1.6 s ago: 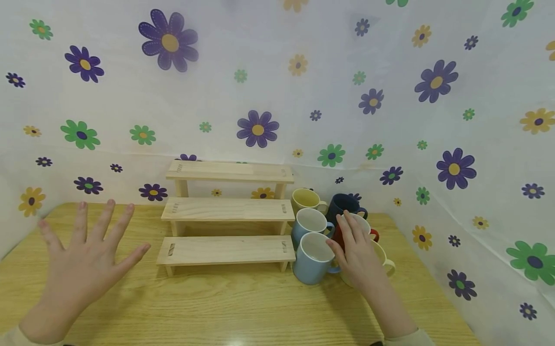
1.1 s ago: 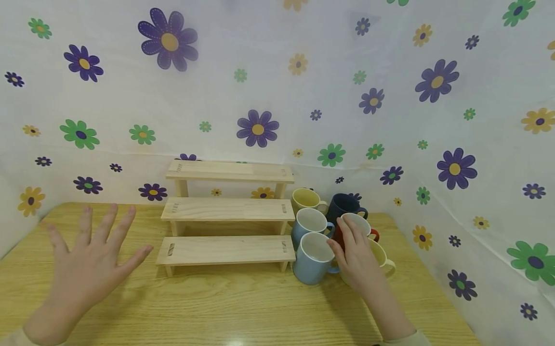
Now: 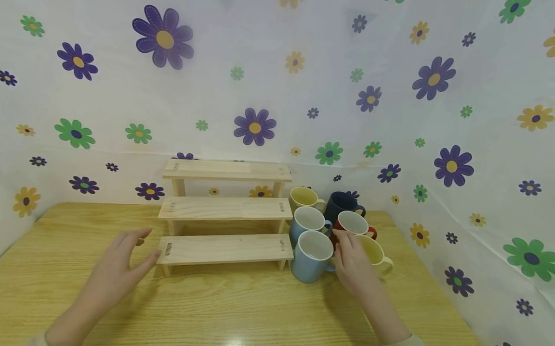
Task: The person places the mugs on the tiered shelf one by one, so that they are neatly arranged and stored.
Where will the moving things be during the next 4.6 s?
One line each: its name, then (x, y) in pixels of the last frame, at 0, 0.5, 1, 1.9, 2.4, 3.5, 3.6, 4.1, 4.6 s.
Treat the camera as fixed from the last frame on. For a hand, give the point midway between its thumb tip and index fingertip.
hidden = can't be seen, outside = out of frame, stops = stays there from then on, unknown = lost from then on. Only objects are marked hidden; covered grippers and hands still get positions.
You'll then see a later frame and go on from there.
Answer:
left hand: (162, 238) (166, 239) (163, 238) (168, 246) stops
right hand: (333, 236) (331, 241) (330, 245) (330, 248) (330, 252) stops

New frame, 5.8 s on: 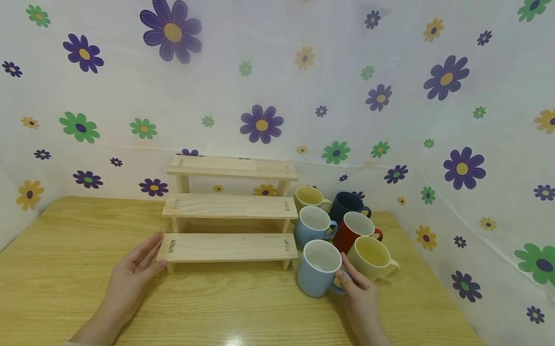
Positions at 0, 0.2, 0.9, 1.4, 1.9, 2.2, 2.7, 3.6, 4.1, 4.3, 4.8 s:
light blue mug: (319, 268) (319, 270) (313, 267) (287, 246) (255, 215) (238, 196) (214, 169) (197, 147) stops
right hand: (340, 259) (341, 258) (336, 253) (312, 231) (282, 198) (265, 183) (242, 154) (220, 131) stops

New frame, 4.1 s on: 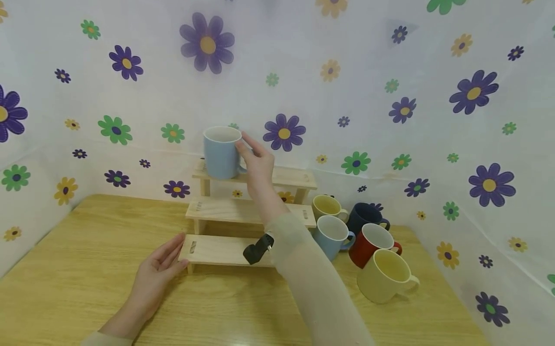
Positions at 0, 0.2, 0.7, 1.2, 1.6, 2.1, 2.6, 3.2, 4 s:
right hand: (243, 138) (245, 138) (247, 137) (256, 139) (267, 163) (268, 192) (274, 207) (291, 224) (314, 239)

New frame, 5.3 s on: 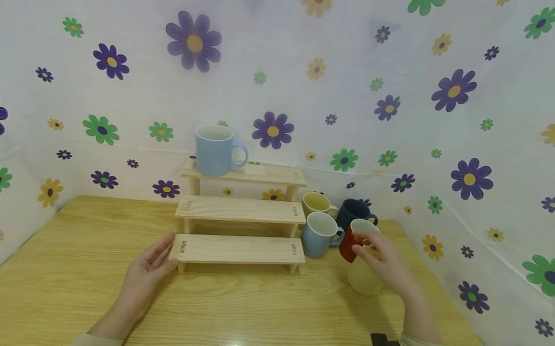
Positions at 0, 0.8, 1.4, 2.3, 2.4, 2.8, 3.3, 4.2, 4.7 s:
right hand: (351, 239) (375, 245) (385, 248) (390, 255) (390, 256) (389, 255) (391, 254) (387, 252) (379, 249)

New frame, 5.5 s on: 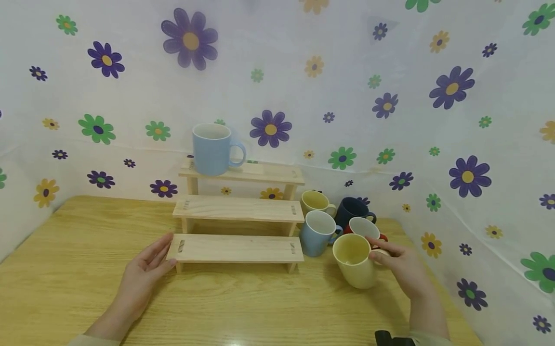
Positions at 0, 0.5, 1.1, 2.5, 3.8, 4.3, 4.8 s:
pale yellow mug: (355, 260) (338, 236) (309, 196) (274, 156) stops
right hand: (366, 242) (352, 218) (329, 181) (294, 143) stops

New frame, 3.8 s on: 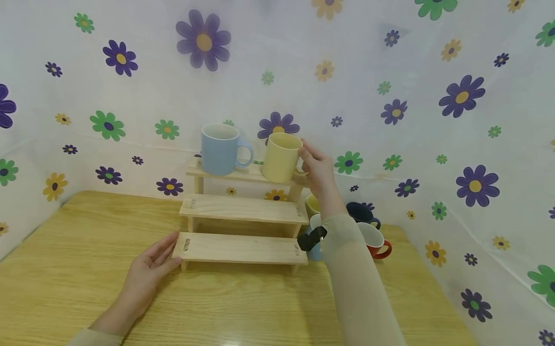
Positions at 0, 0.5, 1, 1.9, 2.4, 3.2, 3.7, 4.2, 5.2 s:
right hand: (302, 144) (302, 144) (303, 144) (310, 173) (322, 197) (332, 221) stops

